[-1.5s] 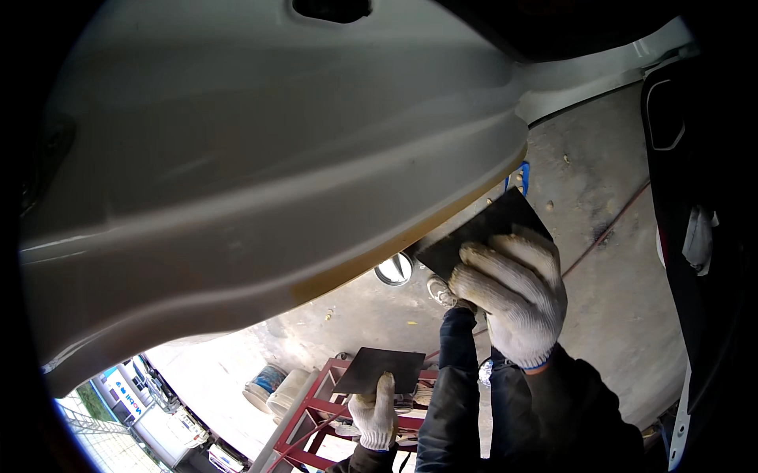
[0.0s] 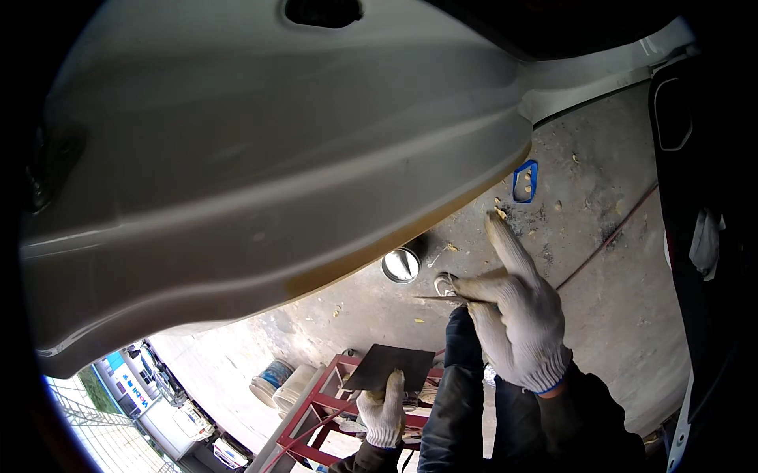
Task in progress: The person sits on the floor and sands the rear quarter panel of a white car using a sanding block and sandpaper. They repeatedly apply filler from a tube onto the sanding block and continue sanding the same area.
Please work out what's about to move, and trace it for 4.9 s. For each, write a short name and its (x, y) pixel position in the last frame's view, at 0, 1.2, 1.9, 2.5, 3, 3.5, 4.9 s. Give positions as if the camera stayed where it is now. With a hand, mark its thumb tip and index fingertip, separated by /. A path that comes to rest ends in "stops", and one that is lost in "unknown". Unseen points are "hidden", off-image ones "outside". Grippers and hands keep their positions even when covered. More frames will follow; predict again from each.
metal putty scraper with filler on its corner: (456, 299) (509, 341) (486, 410) (482, 282) (423, 203) (493, 222) (522, 164)
metal putty scraper: (390, 368) (401, 389) (420, 400) (416, 370) (406, 324) (453, 297) (469, 297)
long green plastic spreader: hidden (410, 208) (410, 208) (410, 208) (405, 195) (470, 252) (480, 250)
left hand: (395, 376)/(395, 368) (404, 396)/(397, 384) (417, 401)/(423, 396) (415, 371)/(405, 359) (399, 326)/(402, 316) (459, 278)/(448, 272) (472, 278)/(460, 284)
right hand: (476, 301)/(473, 285) (523, 331)/(523, 320) (486, 420)/(478, 412) (473, 274)/(478, 258) (417, 201)/(418, 194) (476, 248)/(478, 242) (529, 172)/(532, 164)

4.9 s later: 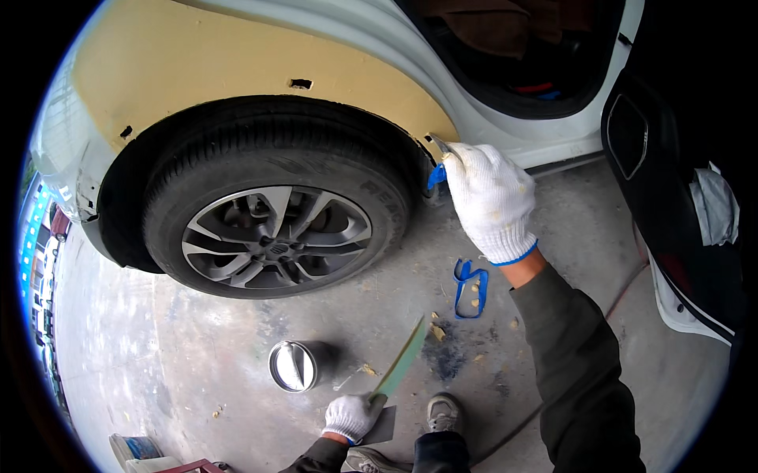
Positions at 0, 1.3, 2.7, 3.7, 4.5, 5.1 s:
metal putty scraper with filler on its corner: (443, 148) (443, 152) (415, 181) (326, 97) (351, 103) (196, 164)
metal putty scraper: (379, 426) (380, 424) (386, 427) (396, 424) (395, 423) hidden
long green plastic spreader: (402, 361) (400, 361) (400, 363) (403, 365) (402, 364) (390, 373)
left hand: (385, 398)/(369, 407) (384, 399)/(365, 411) (391, 400)/(375, 412) (396, 398)/(386, 407) (395, 398)/(387, 402) (390, 402)/(382, 409)
right hand: (454, 157)/(458, 150) (457, 156)/(457, 146) (420, 142)/(420, 133) (328, 90)/(325, 74) (336, 65)/(349, 54) (156, 111)/(193, 107)

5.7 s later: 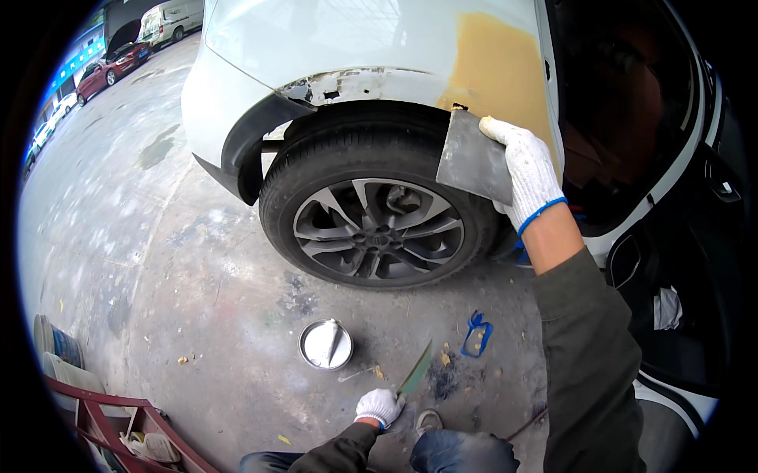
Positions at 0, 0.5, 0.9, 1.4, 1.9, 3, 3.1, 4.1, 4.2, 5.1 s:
metal putty scraper with filler on its corner: (476, 160) (477, 189) (479, 167) (473, 184) (498, 304) (411, 367) (418, 364) (428, 397) (426, 396) (440, 378)
metal putty scraper: hidden hidden hidden hidden (395, 421) (369, 434) (372, 434) (364, 418) (361, 417) (354, 407)
long green plastic spreader: (416, 371) (414, 371) (413, 370) (413, 371) (414, 374) (385, 389) (388, 387) (427, 366) (424, 364) (389, 371)
left hand: (407, 396)/(390, 406) (405, 395)/(390, 405) (405, 394)/(390, 404) (405, 394)/(389, 405) (401, 397)/(385, 406) (371, 412)/(366, 421) (374, 410)/(368, 419) (398, 416)/(409, 399) (402, 422)/(409, 404) (356, 377)/(348, 371)
right hand: (488, 123)/(487, 128) (490, 146)/(484, 144) (491, 124)/(492, 117) (490, 142)/(478, 135) (504, 277)/(497, 276) (413, 353)/(409, 353) (413, 353)/(409, 354) (430, 384)/(421, 383) (426, 383)/(420, 383) (438, 361)/(434, 365)

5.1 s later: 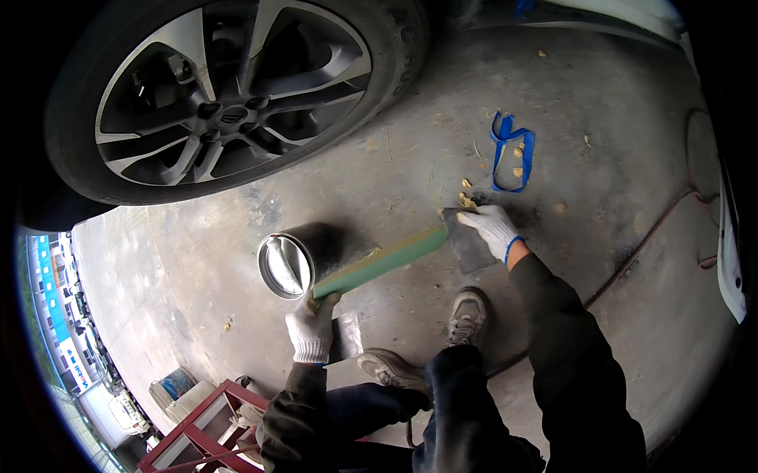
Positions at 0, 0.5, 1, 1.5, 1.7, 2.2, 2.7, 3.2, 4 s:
metal putty scraper with filler on its corner: (469, 240) (416, 254) (382, 273) (425, 252) (341, 313) (326, 350) (456, 242) (476, 203) (273, 402)
metal putty scraper: (345, 337) (356, 357) (360, 364) (362, 368) (363, 367) (363, 362) (363, 357) (364, 356) outside
long green plastic spreader: (381, 264) (363, 276) (366, 282) (367, 284) (394, 267) (398, 272) (394, 280) (396, 291) outside
left hand: (334, 296)/(326, 288) (336, 315)/(332, 306) (341, 327)/(339, 316) (346, 329)/(343, 315) (346, 326)/(341, 316) (343, 326)/(344, 314) (359, 331)/(352, 303) (360, 321)/(355, 313) outside
right hand: (458, 217)/(458, 219) (416, 229)/(413, 236) (381, 253)/(387, 253) (421, 227)/(423, 233) (341, 287)/(351, 279) (318, 331)/(320, 315) (455, 200)/(450, 200) (462, 202)/(450, 210) (202, 396)/(212, 370)

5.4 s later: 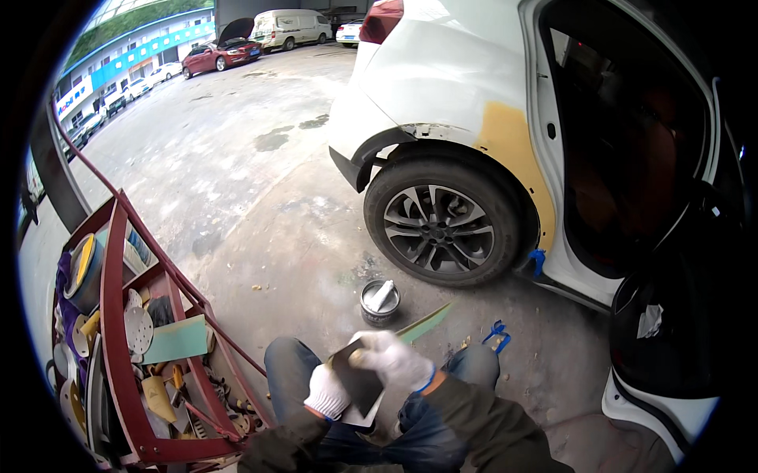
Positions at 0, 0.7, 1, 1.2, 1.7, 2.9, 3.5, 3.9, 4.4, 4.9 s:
metal putty scraper with filler on its corner: (356, 375) (416, 343) (431, 354) (437, 350) (520, 427) hidden hidden (644, 378) (535, 412) (483, 417)
metal putty scraper: (361, 413) (282, 443) (273, 445) (250, 422) (311, 353) (367, 345) (354, 367) (342, 375) (355, 386) (364, 384)
long green plastic spreader: (415, 330) (228, 336) (197, 369) (189, 375) hidden hidden (189, 345) stops
white car rear door: (678, 325) (678, 325) (678, 325) (678, 325) (678, 325) hidden (712, 349) (661, 244) (606, 209) (606, 209)
left hand: (360, 371)/(360, 364) (260, 401)/(273, 393) (246, 406)/(261, 396) (222, 394)/(232, 387) (355, 306)/(367, 307) (410, 312)/(423, 306) (369, 327)/(390, 317) (357, 337)/(378, 330) (378, 350)/(389, 349) (383, 352)/(391, 354)
right hand: (357, 352)/(347, 352) (432, 317)/(419, 315) (448, 327)/(430, 331) (452, 329)/(436, 333) (535, 423)/(531, 415) unknown

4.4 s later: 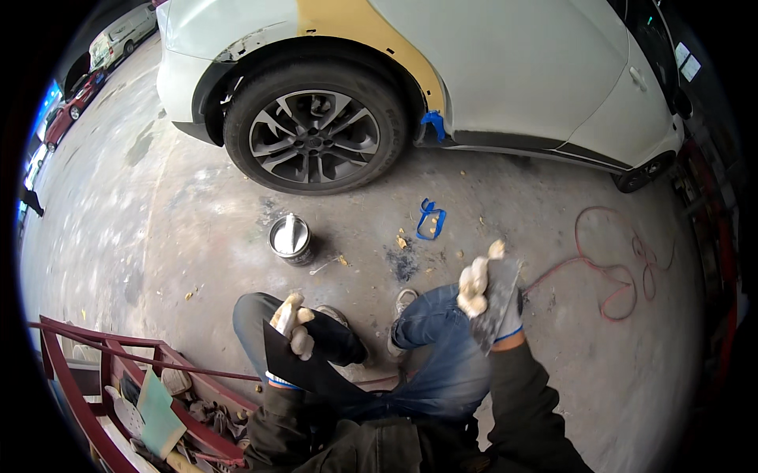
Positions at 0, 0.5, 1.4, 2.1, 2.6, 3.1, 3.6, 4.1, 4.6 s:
metal putty scraper with filler on its corner: (497, 303) (444, 322) (403, 338) (395, 334) (405, 326) (445, 313) (468, 293) (520, 220) (503, 201)
metal putty scraper: (288, 359) (299, 349) (371, 321) (368, 310) (366, 315) (368, 289) (401, 293) (429, 203) (453, 212)
left hand: (286, 310)/(299, 300) (297, 305)/(309, 302) (360, 277)/(362, 280) (351, 278)/(353, 282) (348, 291)/(360, 308) (400, 293)/(396, 302) (407, 284)/(405, 281) (434, 191)/(432, 196) (454, 198)/(451, 201)
right hand: (506, 249)/(490, 268) (454, 281)/(429, 304) (413, 318)/(406, 313) (407, 319)/(397, 312) (420, 309)/(411, 308) (459, 301)/(451, 297) (490, 284)/(482, 280) (531, 215)/(528, 208) (503, 205)/(506, 201)

